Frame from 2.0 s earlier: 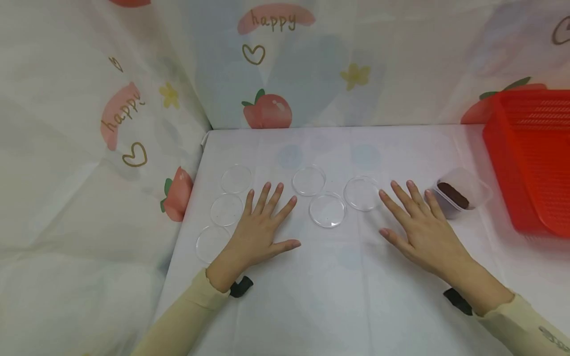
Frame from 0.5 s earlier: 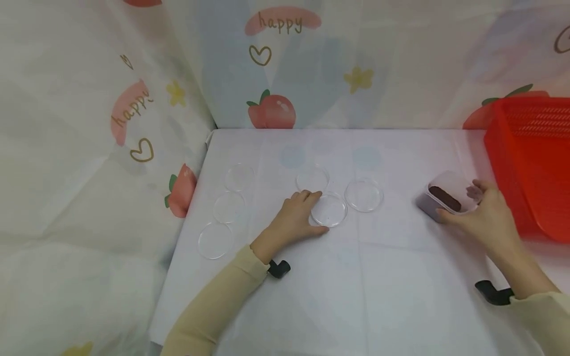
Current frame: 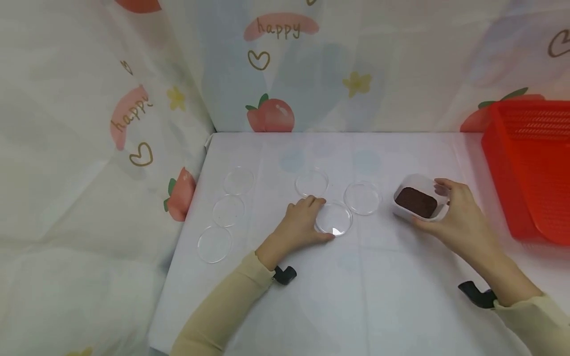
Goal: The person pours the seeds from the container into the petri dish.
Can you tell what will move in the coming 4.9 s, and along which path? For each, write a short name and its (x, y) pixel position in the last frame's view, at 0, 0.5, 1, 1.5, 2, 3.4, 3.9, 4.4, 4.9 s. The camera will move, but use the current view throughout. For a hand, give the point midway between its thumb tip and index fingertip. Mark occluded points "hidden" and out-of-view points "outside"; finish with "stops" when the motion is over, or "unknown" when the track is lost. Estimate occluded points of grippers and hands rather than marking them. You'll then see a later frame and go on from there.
clear plastic seed container: (420, 200) (394, 203) (374, 206) (364, 204) (358, 204) (356, 202) stops
right hand: (433, 199) (410, 204) (392, 205) (381, 206) (377, 205) (372, 202) (371, 200) stops

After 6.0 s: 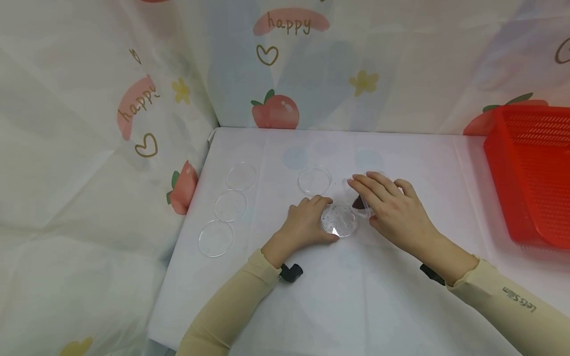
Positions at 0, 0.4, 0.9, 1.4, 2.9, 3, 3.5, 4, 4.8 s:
clear plastic seed container: (359, 198) (358, 198) (358, 198) (358, 199) (397, 187) (402, 185) (412, 186) (418, 188) (418, 191)
right hand: (373, 197) (373, 197) (372, 198) (372, 198) (416, 186) (420, 185) (430, 184) (436, 185) (431, 187)

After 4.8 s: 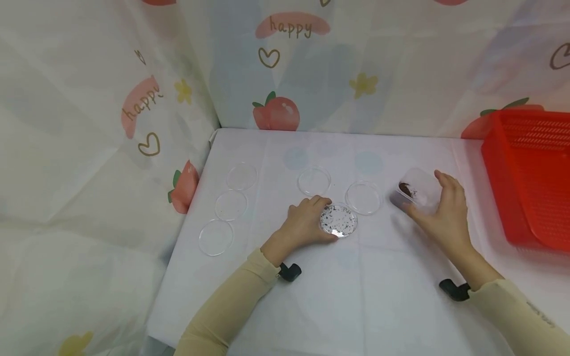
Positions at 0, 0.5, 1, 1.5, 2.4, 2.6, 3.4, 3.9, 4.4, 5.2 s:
clear petri dish lid: (216, 237) (216, 237) (216, 237) (216, 237) (216, 237) (218, 238) (253, 233) (273, 228) (292, 231) (324, 226)
left hand: (343, 219) (343, 221) (342, 222) (317, 227) (232, 234) (232, 235) (278, 234) (293, 227) (299, 234) (328, 233)
right hand: (429, 189) (380, 209) (355, 223) stops

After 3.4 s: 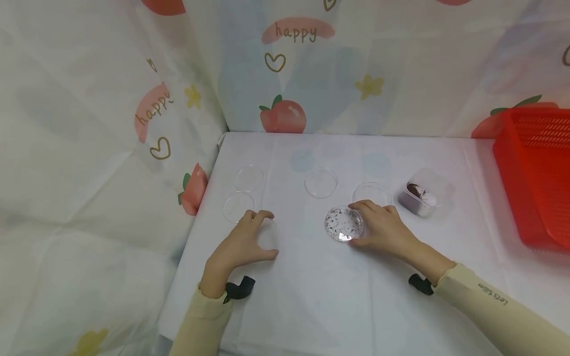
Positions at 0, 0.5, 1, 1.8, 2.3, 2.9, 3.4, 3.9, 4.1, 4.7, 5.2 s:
clear petri dish base: (344, 224) (343, 225) (343, 227) (342, 227) (343, 227) (343, 227) (343, 228) (334, 230) (320, 232) (256, 243) (238, 240)
clear petri dish lid: (260, 234) (280, 229) (298, 232) (331, 227) (340, 225) (343, 226) (343, 227) (334, 229) (320, 231) (256, 242) (238, 239)
left hand: (285, 235) (299, 228) (305, 235) (335, 234) (343, 234) (348, 233) (351, 230) (342, 232) (328, 237) (267, 249) (254, 243)
right hand: (360, 224) (359, 225) (360, 226) (358, 223) (359, 221) (360, 226) (359, 227) (359, 226) (370, 214) (446, 189) (444, 194)

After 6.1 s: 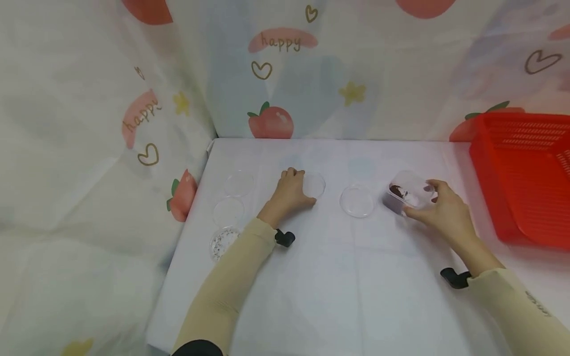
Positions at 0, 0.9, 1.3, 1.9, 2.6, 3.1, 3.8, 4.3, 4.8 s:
clear plastic seed container: (410, 194) (403, 193) (373, 195) (347, 211) (341, 212) stops
clear petri dish base: (310, 186) (321, 231) stops
left hand: (318, 186) (328, 230) stops
right hand: (425, 195) (417, 192) (392, 199) (365, 213) (360, 215) (357, 215) stops

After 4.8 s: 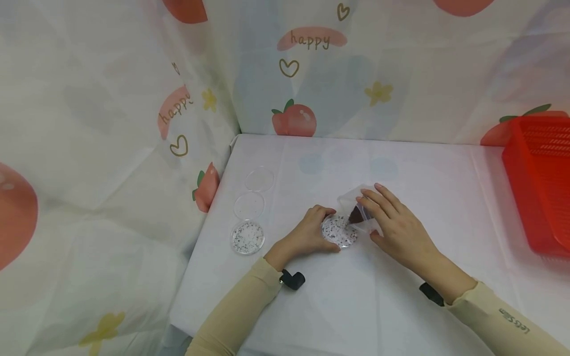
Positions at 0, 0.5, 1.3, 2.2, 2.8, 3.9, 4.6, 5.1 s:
clear plastic seed container: (359, 210) (386, 208) (443, 207) stops
clear petri dish lid: (248, 206) (248, 206) (248, 206) (250, 205) (266, 202) (340, 229) (341, 232) (338, 233)
left hand: (346, 230) (347, 230) (245, 189) (244, 202) (267, 192) (337, 230) (338, 241) (334, 244)
right hand: (377, 215) (405, 209) (462, 211) (373, 221) (357, 230) (360, 231) stops

